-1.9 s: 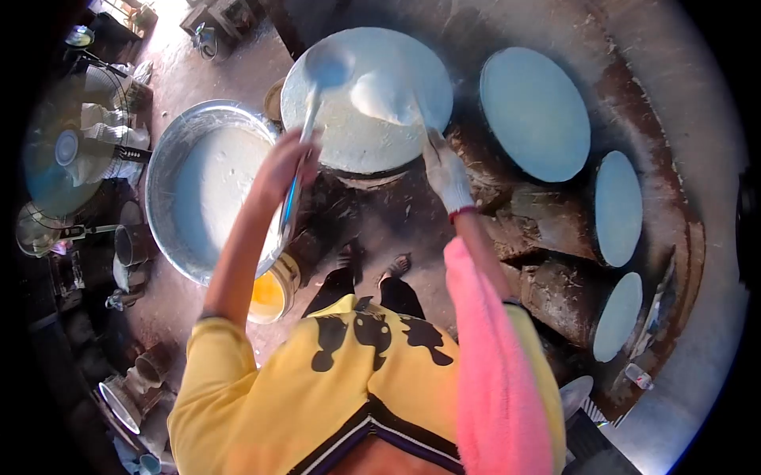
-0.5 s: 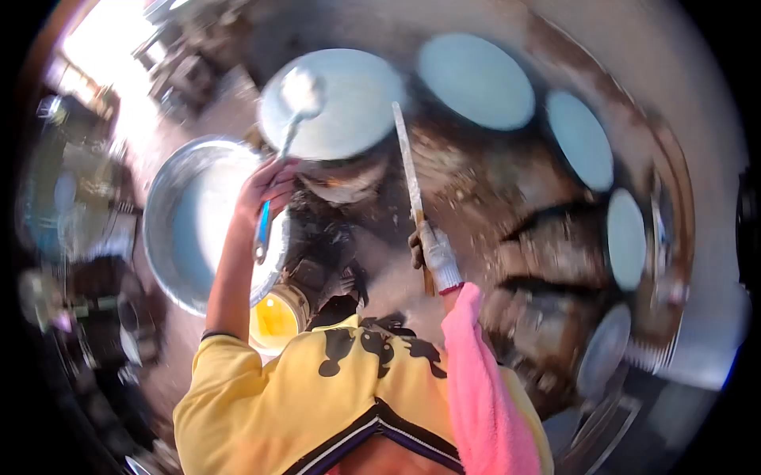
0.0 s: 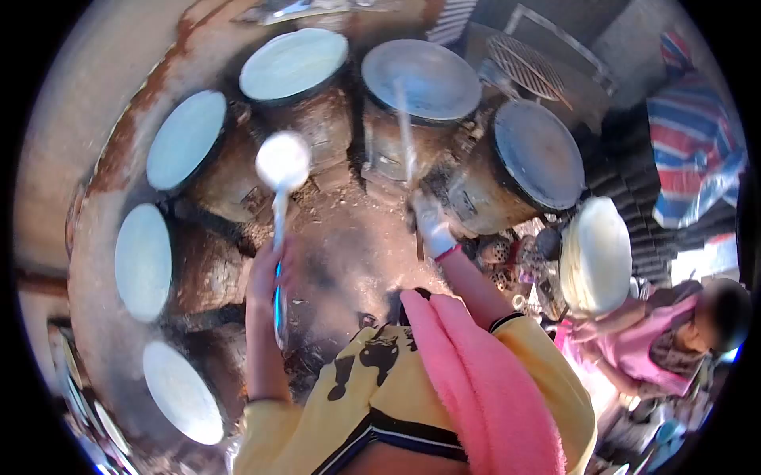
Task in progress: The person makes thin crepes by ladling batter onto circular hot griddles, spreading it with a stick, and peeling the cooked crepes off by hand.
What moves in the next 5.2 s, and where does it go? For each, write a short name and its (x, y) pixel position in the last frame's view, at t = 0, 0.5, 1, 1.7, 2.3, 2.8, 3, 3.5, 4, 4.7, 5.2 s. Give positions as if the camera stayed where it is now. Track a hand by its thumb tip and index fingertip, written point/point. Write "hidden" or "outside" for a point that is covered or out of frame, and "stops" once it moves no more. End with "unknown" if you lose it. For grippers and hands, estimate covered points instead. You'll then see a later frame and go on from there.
metal ladle with blue handle: (279, 220) (443, 76) (430, 46) outside (359, 10) (369, 26) (384, 34) (347, 92) (303, 22) (265, 78) (304, 80)
long flat wooden spreading stick: (409, 160) (468, 117) (455, 86) (427, 63) (432, 70) (431, 65) (410, 67) (407, 68) (357, 82) (383, 109) (417, 113)
left hand: (281, 243)/(292, 240) (437, 88)/(439, 81) (416, 56)/(428, 45) outside (358, 14)/(363, 13) (372, 31)/(375, 31) (380, 46)/(381, 37) (332, 112)/(340, 91) (301, 34)/(309, 27) (266, 101)/(271, 89) (304, 100)/(310, 88)
right hand: (416, 190)/(407, 197) (464, 129)/(460, 127) (440, 98)/(449, 97) (429, 79)/(438, 75) (441, 84)/(448, 78) (435, 86)/(439, 79) (426, 82)/(430, 77) (422, 90)/(423, 84) (373, 103)/(366, 108) (375, 115)/(363, 123) (410, 127)/(401, 137)

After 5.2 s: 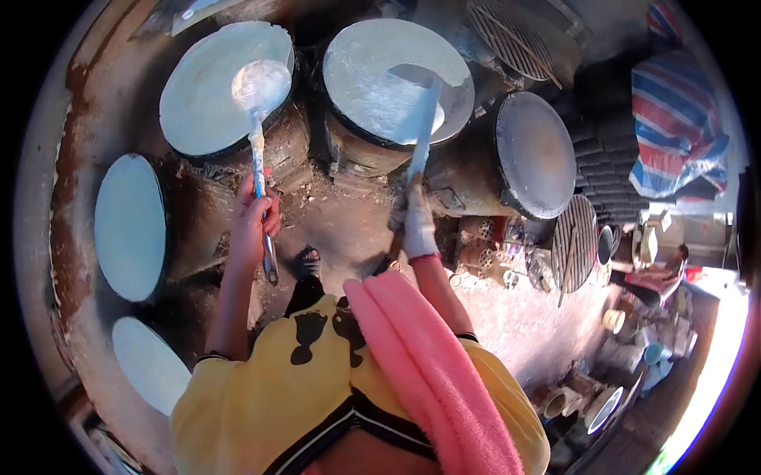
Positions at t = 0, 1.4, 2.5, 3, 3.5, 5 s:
metal ladle with blue handle: (258, 160) (377, 111) (349, 171) (355, 168) (365, 111) (158, 304)
long flat wooden spreading stick: (419, 160) (454, 80) (433, 128) (442, 114) (426, 125) (174, 316)
left hand: (272, 200)/(270, 170) (376, 145)/(383, 124) (353, 194)/(360, 170) (361, 181)/(367, 164) (374, 118)/(374, 117) (175, 319)/(171, 302)
right hand: (413, 184)/(402, 197) (461, 111)/(461, 110) (443, 149)/(448, 134) (451, 140)/(452, 128) (435, 158)/(435, 144) (181, 182)/(174, 149)

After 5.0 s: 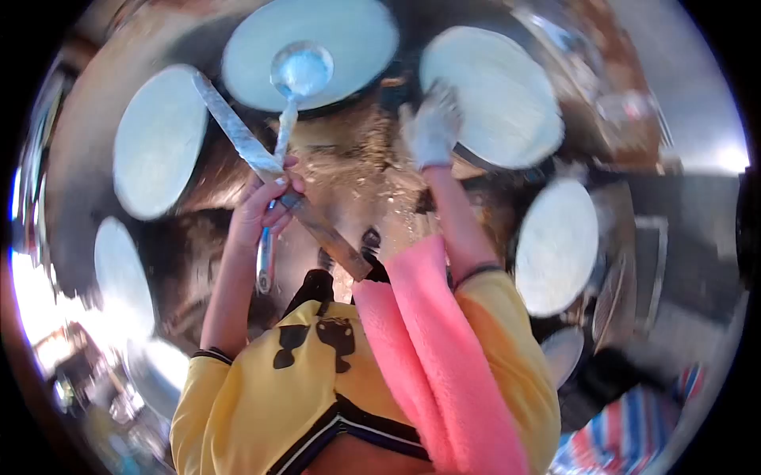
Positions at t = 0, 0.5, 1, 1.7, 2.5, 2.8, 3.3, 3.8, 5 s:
metal ladle with blue handle: (282, 148) (152, 344) (171, 405) (181, 397) (145, 451) (161, 449) (212, 415) outside outside
long flat wooden spreading stick: (279, 178) (166, 360) (162, 401) (173, 387) (122, 434) (150, 426) (280, 426) outside (477, 473)
left hand: (281, 184)/(291, 163) (165, 364)/(161, 348) (173, 408)/(175, 402) (181, 395)/(183, 394) (143, 450)/(144, 447) (163, 450)/(162, 445) (223, 419)/(232, 415) outside outside
right hand: (411, 106)/(444, 86) (459, 154)/(468, 129) (186, 401)/(183, 394) (182, 389)/(174, 380) (135, 430)/(124, 424) (161, 425)/(151, 419) (326, 439)/(326, 427) outside outside

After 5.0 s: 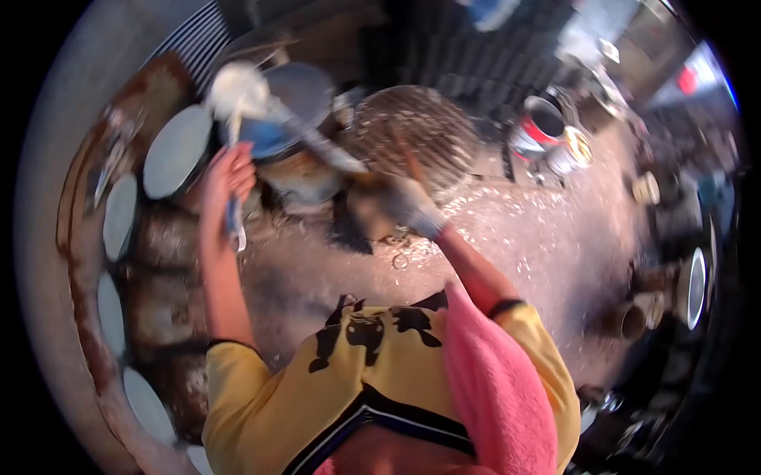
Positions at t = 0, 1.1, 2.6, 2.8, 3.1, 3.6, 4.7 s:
metal ladle with blue handle: (233, 142) (269, 89) (188, 118) (197, 107) (217, 95) (213, 167) hidden
long flat wooden spreading stick: (327, 151) (294, 117) (285, 80) (262, 105) (267, 108) (252, 113) (213, 170)
left hand: (235, 145)/(247, 140) (259, 107)/(267, 86) (185, 126)/(190, 117) (196, 115)/(200, 109) (218, 98)/(223, 95) (211, 195)/(208, 173) (59, 177)/(65, 158)
right hand: (374, 193)/(373, 184) (290, 149)/(305, 138) (289, 96)/(290, 88) (272, 119)/(280, 125) (274, 121)/(277, 110) (265, 127)/(266, 117) (211, 174)/(214, 186)

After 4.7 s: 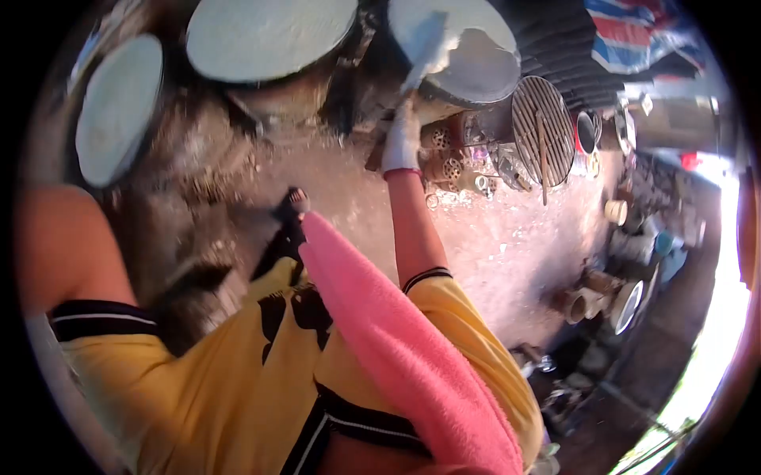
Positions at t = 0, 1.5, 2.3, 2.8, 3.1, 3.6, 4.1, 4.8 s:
metal ladle with blue handle: hidden (521, 245) (429, 69) (405, 42) (425, 53) (435, 31) (430, 29) (183, 194)
long flat wooden spreading stick: (410, 89) (491, 112) (511, 75) (503, 87) (518, 86) (494, 85) (486, 52) (264, 119)
right hand: (410, 95)/(394, 109) (500, 151)/(492, 143) (514, 78)/(512, 74) (492, 108)/(500, 101) (510, 111)/(518, 101) (487, 121)/(490, 109) (490, 92)/(483, 78) (278, 135)/(272, 100)

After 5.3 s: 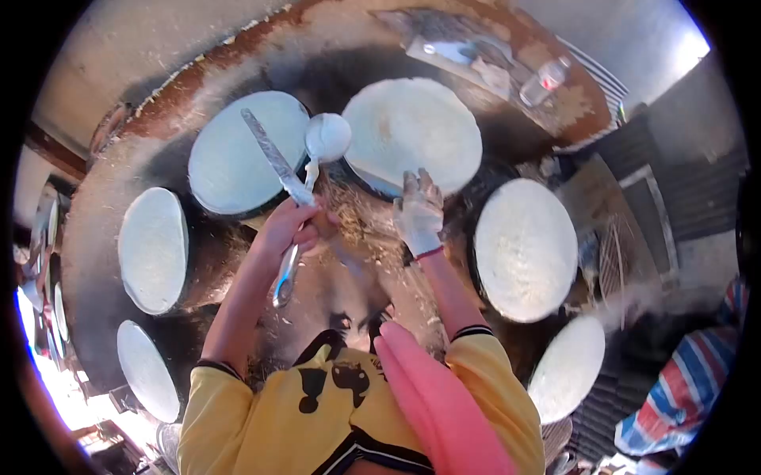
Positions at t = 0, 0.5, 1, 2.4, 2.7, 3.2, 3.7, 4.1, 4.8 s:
metal ladle with blue handle: (306, 196) (299, 139) (415, 166) (438, 121) (434, 105) (358, 87) (305, 108) (315, 111) (343, 125)
long flat wooden spreading stick: (303, 196) (288, 172) (408, 186) (467, 174) (455, 157) (439, 143) (428, 135) (440, 126) (419, 142)
thin round crepe: (413, 134) (466, 104) (640, 212) (618, 259) stops
left hand: (308, 204)/(320, 200) (281, 161)/(304, 156) (400, 166)/(418, 169) (415, 141)/(427, 124) (413, 126)/(430, 109) (351, 109)/(351, 83) (307, 120)/(314, 100) (319, 122)/(324, 108) (336, 150)/(337, 125)
right hand: (398, 200)/(413, 174) (492, 133)/(496, 131) (653, 269)/(647, 268) (456, 196)/(463, 187) (446, 180)/(458, 169) (434, 163)/(446, 152) (432, 156)/(438, 145) (448, 145)/(449, 133) (427, 158)/(426, 149)

